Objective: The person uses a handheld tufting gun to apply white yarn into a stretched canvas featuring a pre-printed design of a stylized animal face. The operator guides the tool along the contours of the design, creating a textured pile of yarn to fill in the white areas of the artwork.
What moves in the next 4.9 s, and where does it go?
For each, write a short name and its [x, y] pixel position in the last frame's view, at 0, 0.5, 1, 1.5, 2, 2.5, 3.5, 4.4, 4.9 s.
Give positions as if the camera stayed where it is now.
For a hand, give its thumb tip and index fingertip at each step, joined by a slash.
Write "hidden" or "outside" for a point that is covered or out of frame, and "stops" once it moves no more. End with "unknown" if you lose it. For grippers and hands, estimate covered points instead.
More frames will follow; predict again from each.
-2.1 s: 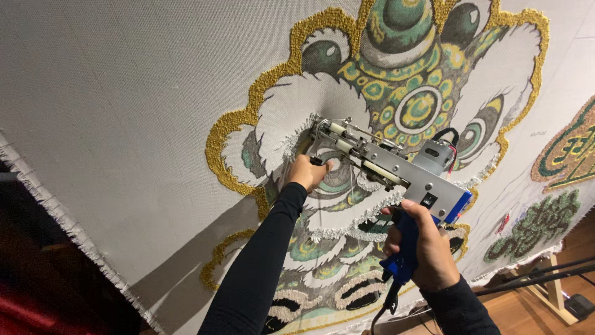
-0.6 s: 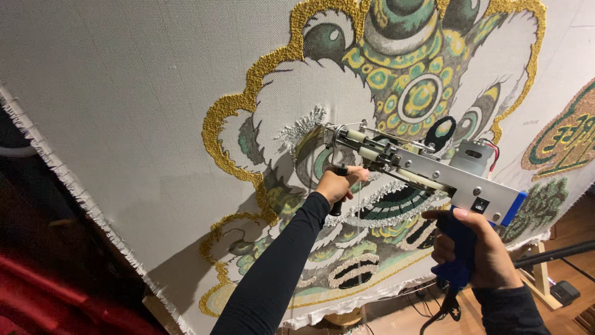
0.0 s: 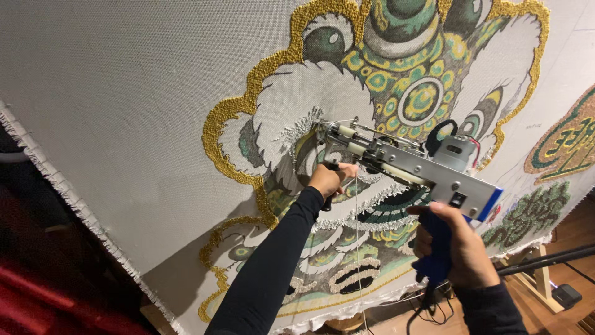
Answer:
silver and blue tufting gun: [418, 173] [396, 161] [407, 155] [449, 170] [445, 180] [434, 176] [405, 160] [465, 181] [446, 203]
white yarn strand: [357, 237] [357, 237] [357, 237] [357, 237] [357, 237] [357, 237] [357, 237] [357, 237] [387, 259]
left hand: [355, 168]/[354, 173] [334, 150]/[324, 164] [343, 144]/[327, 153] [374, 161]/[377, 162] [372, 175]/[372, 176] [365, 171]/[363, 171] [344, 149]/[338, 151] [378, 174]/[381, 176] [358, 202]/[361, 198]
right hand: [435, 204]/[408, 213] [400, 191]/[384, 205] [417, 183]/[392, 196] [473, 208]/[435, 210] [468, 220]/[431, 221] [453, 211]/[421, 218] [413, 187]/[394, 202] [519, 230]/[463, 220] [388, 290]/[400, 294]

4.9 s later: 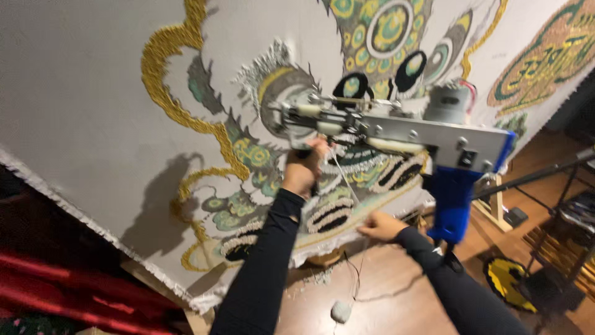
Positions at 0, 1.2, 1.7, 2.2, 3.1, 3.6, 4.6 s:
silver and blue tufting gun: [409, 137] [328, 170] [339, 192] [356, 192] [374, 169] [408, 165] [445, 168]
white yarn strand: [356, 200] hidden hidden [489, 221] [436, 211] [372, 247] [372, 247]
left hand: [322, 145]/[325, 141] [266, 179]/[266, 179] [277, 203]/[275, 203] [294, 201]/[294, 201] [314, 170]/[315, 170] [339, 160]/[340, 160] [377, 167]/[380, 175]

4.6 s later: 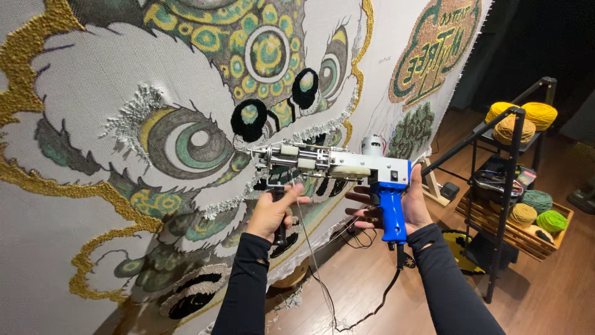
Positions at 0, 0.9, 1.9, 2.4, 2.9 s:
silver and blue tufting gun: [351, 169] [316, 158] [369, 172] [369, 169] [342, 165]
left hand: [289, 183]/[299, 189] [278, 194]/[286, 191] [284, 181]/[298, 177] [184, 194]/[236, 153] [291, 184]/[283, 172]
right hand: [422, 165]/[359, 174] [460, 156]/[420, 158] [392, 191]/[388, 200] [396, 189]/[392, 198] [377, 180]/[371, 193]

